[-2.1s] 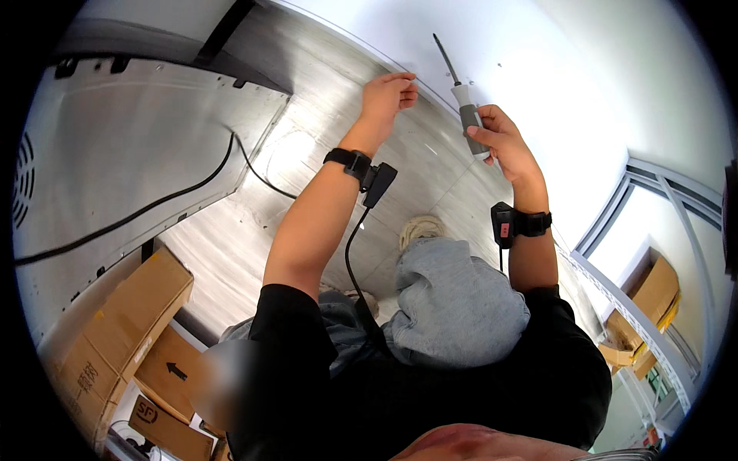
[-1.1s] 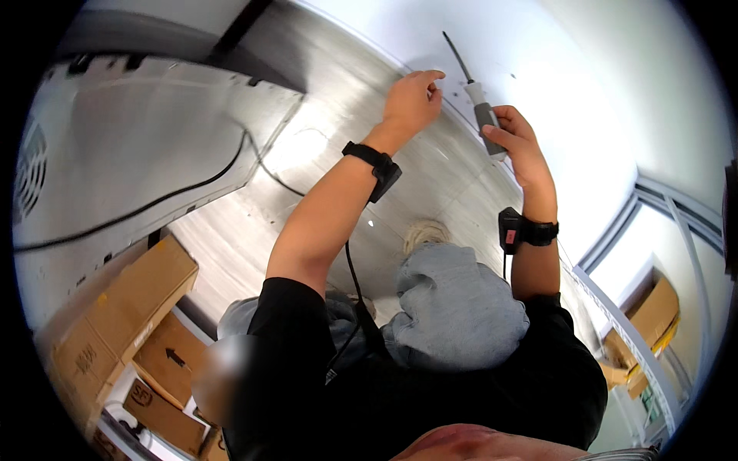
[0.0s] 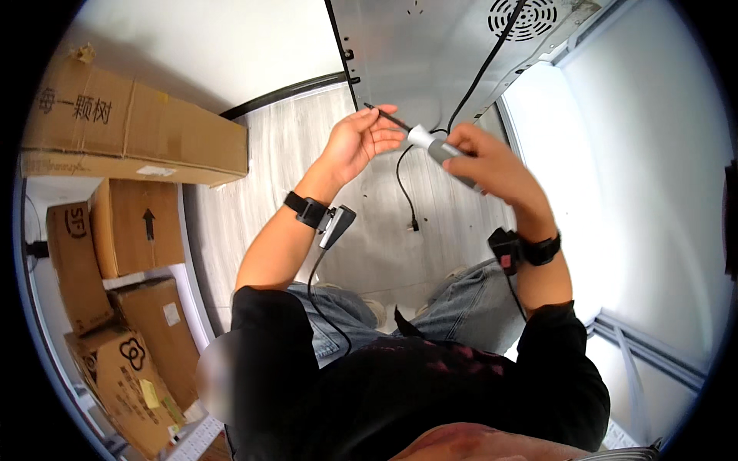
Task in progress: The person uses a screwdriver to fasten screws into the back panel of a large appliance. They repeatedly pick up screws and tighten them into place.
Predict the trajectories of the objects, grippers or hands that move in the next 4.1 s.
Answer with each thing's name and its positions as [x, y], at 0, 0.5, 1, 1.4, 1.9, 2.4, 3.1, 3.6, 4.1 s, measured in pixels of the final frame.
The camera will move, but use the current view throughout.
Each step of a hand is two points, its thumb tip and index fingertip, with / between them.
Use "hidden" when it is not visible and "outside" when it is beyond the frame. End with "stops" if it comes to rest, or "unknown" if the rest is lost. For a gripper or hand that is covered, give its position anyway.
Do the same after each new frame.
grey-handled screwdriver: [424, 141] [395, 158] [392, 161] [389, 160] [384, 163] [381, 161] [384, 156] stops
left hand: [373, 108]/[395, 108] [373, 113]/[379, 108] stops
right hand: [448, 163]/[452, 154] [407, 179]/[402, 178] [405, 178]/[396, 178] [401, 177]/[389, 177] [391, 181]/[383, 181] [386, 181]/[381, 179] [381, 183]/[385, 177] [382, 189]/[392, 172] [382, 196]/[394, 174]

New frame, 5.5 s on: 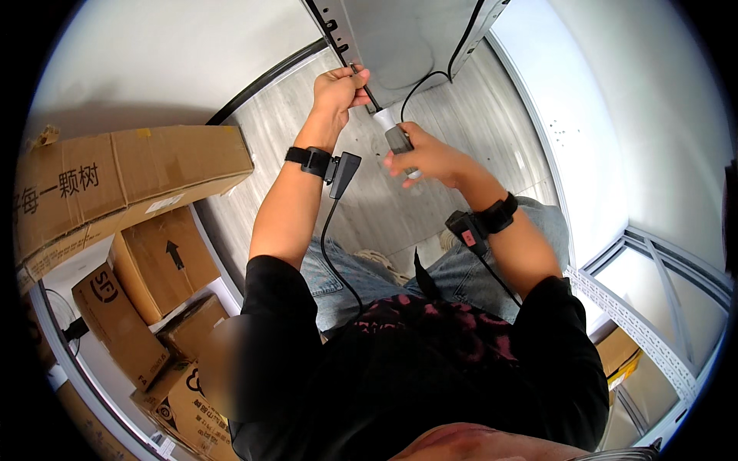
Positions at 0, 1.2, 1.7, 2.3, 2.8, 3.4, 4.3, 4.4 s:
grey-handled screwdriver: [387, 123] [388, 122] [388, 122] [387, 126] [386, 127] [486, 103] [585, 162] [583, 162]
small metal screw: [351, 66] [351, 64] [351, 63] [350, 63] [350, 65] [397, 79] hidden hidden
left hand: [366, 72]/[364, 71] [366, 74]/[363, 70] [369, 75]/[365, 71] [364, 75]/[363, 71] [354, 65]/[362, 67] [401, 72]/[411, 73] [562, 141]/[561, 139] [561, 142]/[561, 140]
right hand: [393, 163]/[396, 136] [394, 163]/[392, 139] [392, 167]/[395, 142] [391, 170]/[397, 145] [393, 165]/[397, 157] [521, 132]/[519, 120] [584, 178]/[583, 176] [583, 178]/[581, 177]

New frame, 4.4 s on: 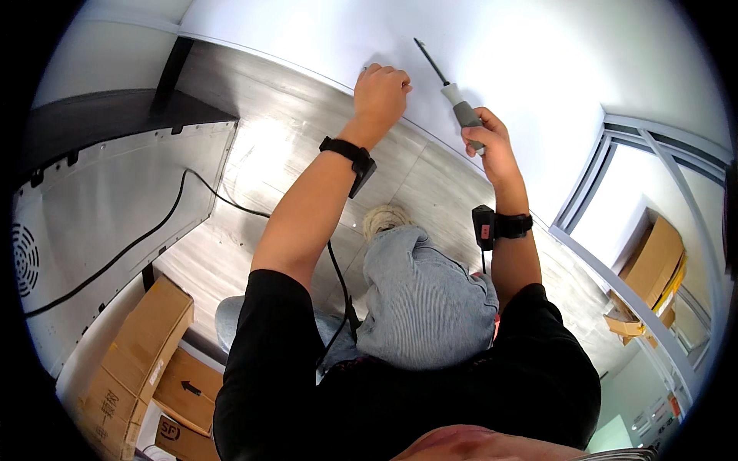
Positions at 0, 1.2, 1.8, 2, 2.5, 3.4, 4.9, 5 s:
grey-handled screwdriver: [454, 98] [258, 137] [264, 145] [261, 143] [256, 145] [257, 138] [249, 148] [250, 145]
left hand: [406, 86]/[405, 83] [207, 141]/[215, 126] [218, 126]/[227, 118] [216, 123]/[223, 117] [215, 124]/[221, 119] [219, 125]/[220, 120] [226, 118]/[220, 121] [227, 120]/[219, 123]
right hand: [467, 128]/[466, 123] [284, 154]/[286, 144] [276, 151]/[282, 155] [273, 147]/[276, 149] [268, 146]/[268, 150] [276, 133]/[263, 151] [260, 169]/[261, 150] [260, 170]/[261, 153]

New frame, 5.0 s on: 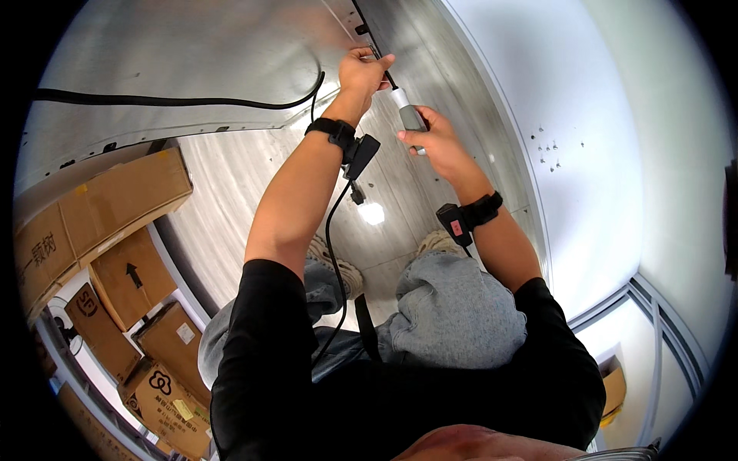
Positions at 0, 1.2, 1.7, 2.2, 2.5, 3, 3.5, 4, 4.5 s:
grey-handled screwdriver: [402, 101] [399, 108] [402, 106] [397, 107] [400, 106] [401, 108] [445, 131] [522, 198] [536, 216]
small metal screw: [371, 47] [369, 47] [371, 47] [369, 47] [367, 46] [388, 57] [406, 67] [513, 129] [519, 131]
left hand: [390, 59]/[374, 54] [381, 55]/[374, 54] [385, 55]/[378, 53] [378, 56]/[375, 52] [380, 57]/[375, 52] [374, 48]/[377, 52] [405, 64]/[413, 64] [518, 122]/[519, 123] [525, 147]/[524, 141]
right hand: [400, 132]/[402, 114] [407, 125]/[400, 119] [413, 121]/[401, 121] [407, 123]/[399, 119] [409, 122]/[400, 117] [406, 121]/[402, 119] [451, 142]/[446, 139] [523, 213]/[520, 201] [536, 230]/[533, 217]

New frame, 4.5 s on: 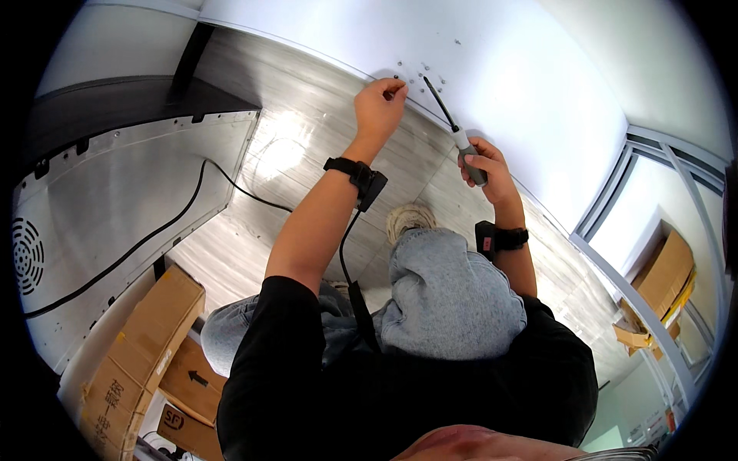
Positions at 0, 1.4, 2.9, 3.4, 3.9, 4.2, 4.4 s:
grey-handled screwdriver: [462, 142] [158, 150] [160, 154] [168, 154] [156, 162] [167, 152] [171, 150]
left hand: [405, 88]/[402, 84] [145, 114]/[159, 100] [139, 113]/[152, 98] [141, 113]/[153, 99] [139, 113]/[151, 109] [140, 112]/[151, 107] [146, 110]/[156, 107]
right hand: [469, 156]/[462, 145] [167, 168]/[181, 132] [176, 165]/[184, 142] [184, 175]/[189, 144] [171, 187]/[172, 141] [192, 180]/[180, 140] [194, 181]/[183, 135]

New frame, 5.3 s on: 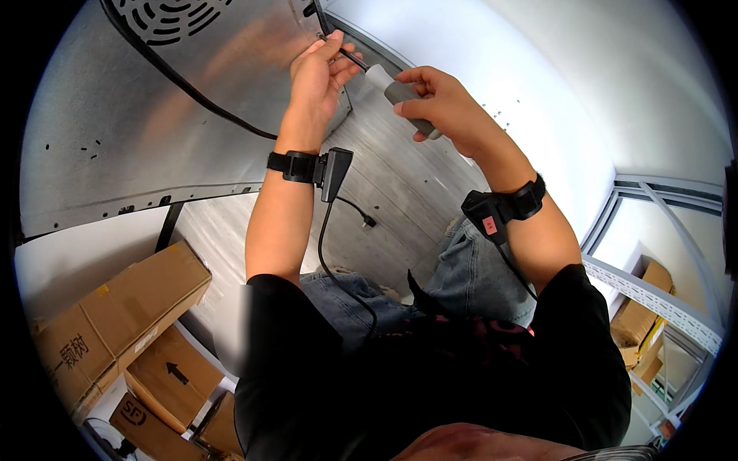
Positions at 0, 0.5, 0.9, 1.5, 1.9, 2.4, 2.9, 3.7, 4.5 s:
grey-handled screwdriver: [383, 81] [383, 82] [380, 85] [387, 80] [390, 80] [439, 77] [540, 123] [543, 139] [355, 181]
small metal screw: [318, 35] [318, 34] [316, 35] [319, 34] [319, 34] [356, 35] hidden hidden hidden
left hand: [337, 37]/[344, 35] [338, 39]/[344, 34] [334, 40]/[339, 34] [332, 38]/[340, 32] [325, 39]/[340, 32] [351, 32]/[366, 32] [452, 70]/[456, 72] [468, 106]/[469, 98] [338, 180]/[344, 171]
right hand: [399, 100]/[398, 83] [396, 104]/[394, 84] [398, 111]/[393, 92] [402, 109]/[399, 83] [400, 117]/[401, 90] [462, 108]/[451, 84] [557, 146]/[545, 131] [551, 161]/[542, 142] [418, 195]/[372, 164]

